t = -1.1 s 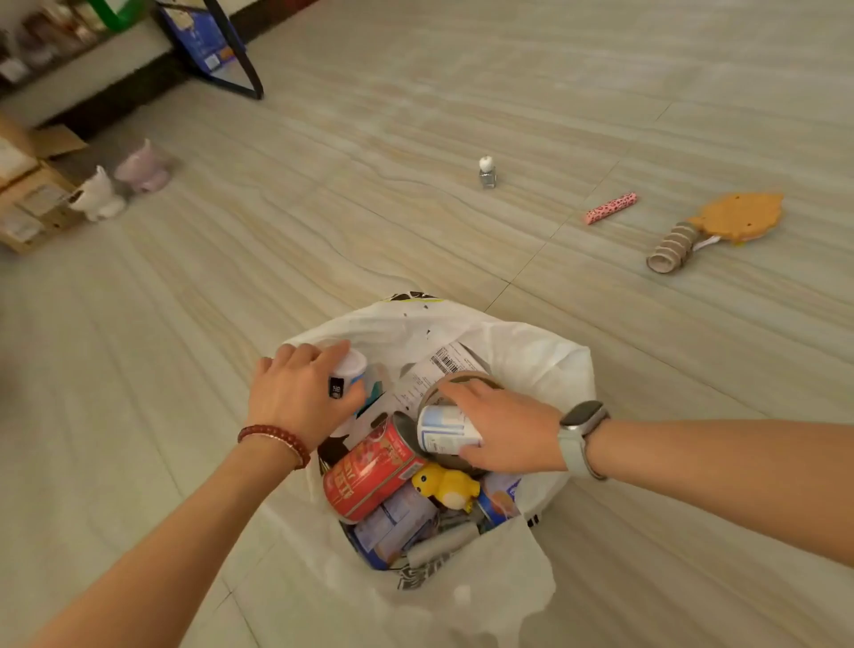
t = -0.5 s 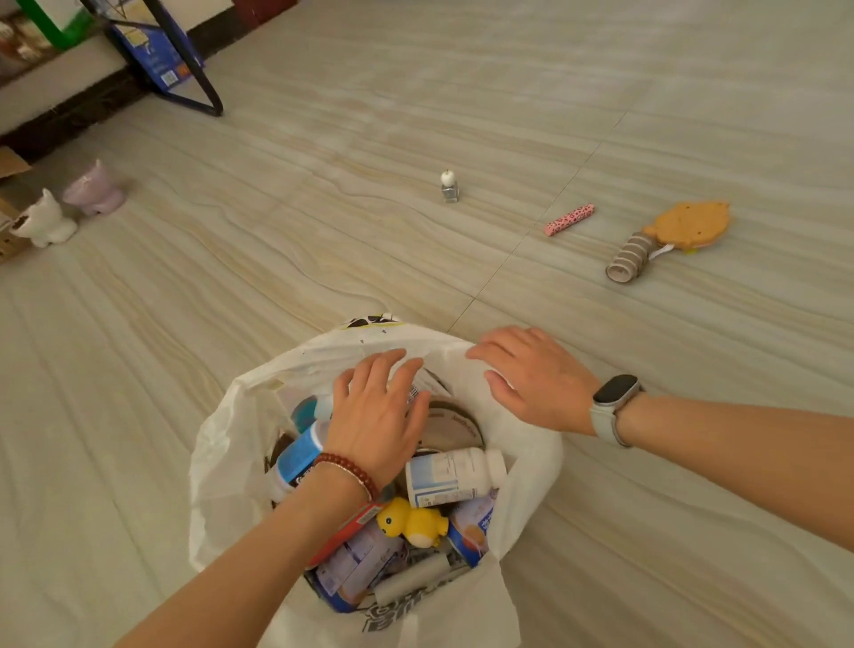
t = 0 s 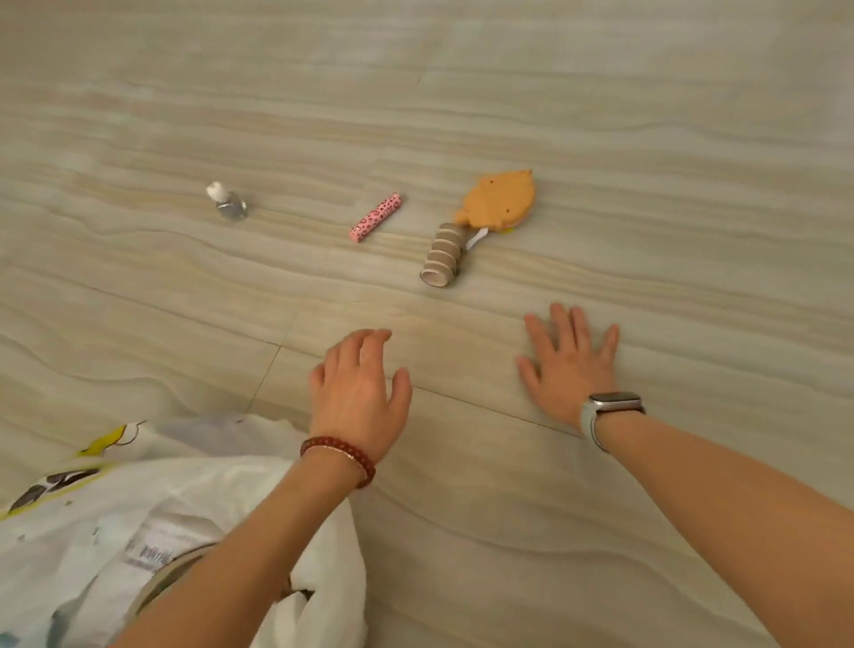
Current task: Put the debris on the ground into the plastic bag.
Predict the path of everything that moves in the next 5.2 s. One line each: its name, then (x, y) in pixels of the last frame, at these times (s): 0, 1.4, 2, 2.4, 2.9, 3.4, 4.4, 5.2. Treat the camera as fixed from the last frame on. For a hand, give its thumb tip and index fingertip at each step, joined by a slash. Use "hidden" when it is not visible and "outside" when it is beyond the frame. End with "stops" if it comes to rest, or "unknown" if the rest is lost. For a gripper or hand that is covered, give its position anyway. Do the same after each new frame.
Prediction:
brown striped roll: (443, 254) (449, 298) (445, 379) (36, 505) outside outside outside outside
flat orange toy: (498, 200) (488, 210) (545, 339) (219, 373) outside (183, 604) (207, 591) (207, 591)
left hand: (402, 363)/(387, 330) (463, 309)/(435, 276) (465, 397)/(432, 338) (76, 538)/outside outside outside (11, 545)/(41, 470) unknown
right hand: (520, 352)/(529, 310) (473, 244)/(476, 184) (535, 366)/(541, 305) (184, 410)/(190, 351) outside (155, 585)/(133, 530) (324, 386)/(324, 361) unknown

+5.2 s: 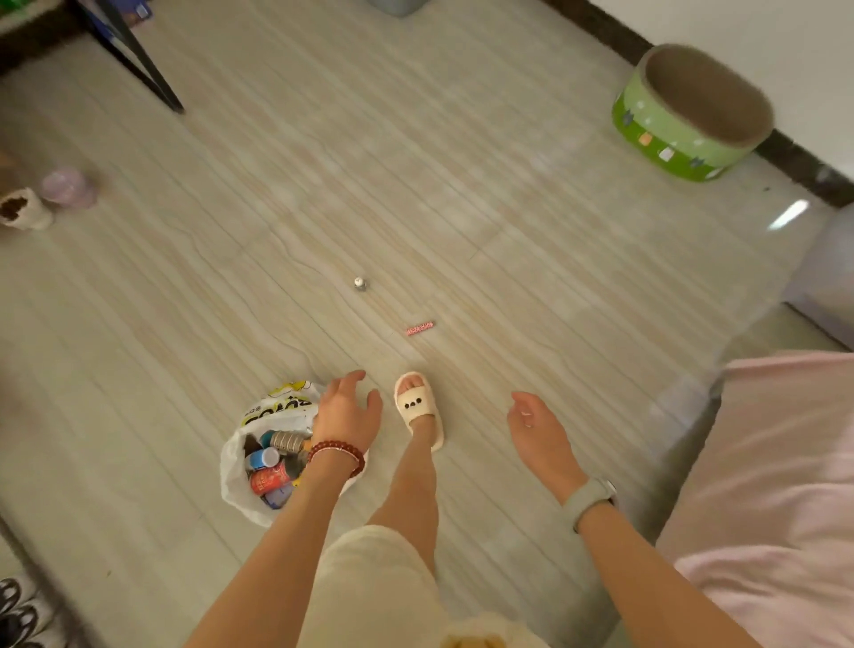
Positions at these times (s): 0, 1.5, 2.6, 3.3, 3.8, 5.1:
pink spotted stick: (419, 327) (402, 327) (363, 417) (302, 467) (249, 460) (255, 466)
small glass bottle with white cap: (360, 283) (360, 283) (296, 342) (257, 442) (245, 448) hidden
left hand: (373, 391)/(363, 371) (394, 315)/(394, 331) (353, 418)/(354, 412) (301, 462)/(301, 473) (253, 456)/(247, 464) (307, 433)/(319, 430)
right hand: (511, 406)/(508, 389) (359, 274)/(341, 278) (302, 348)/(288, 350) (258, 447)/(248, 448) (245, 432)/(242, 442) (263, 386)/(261, 402)

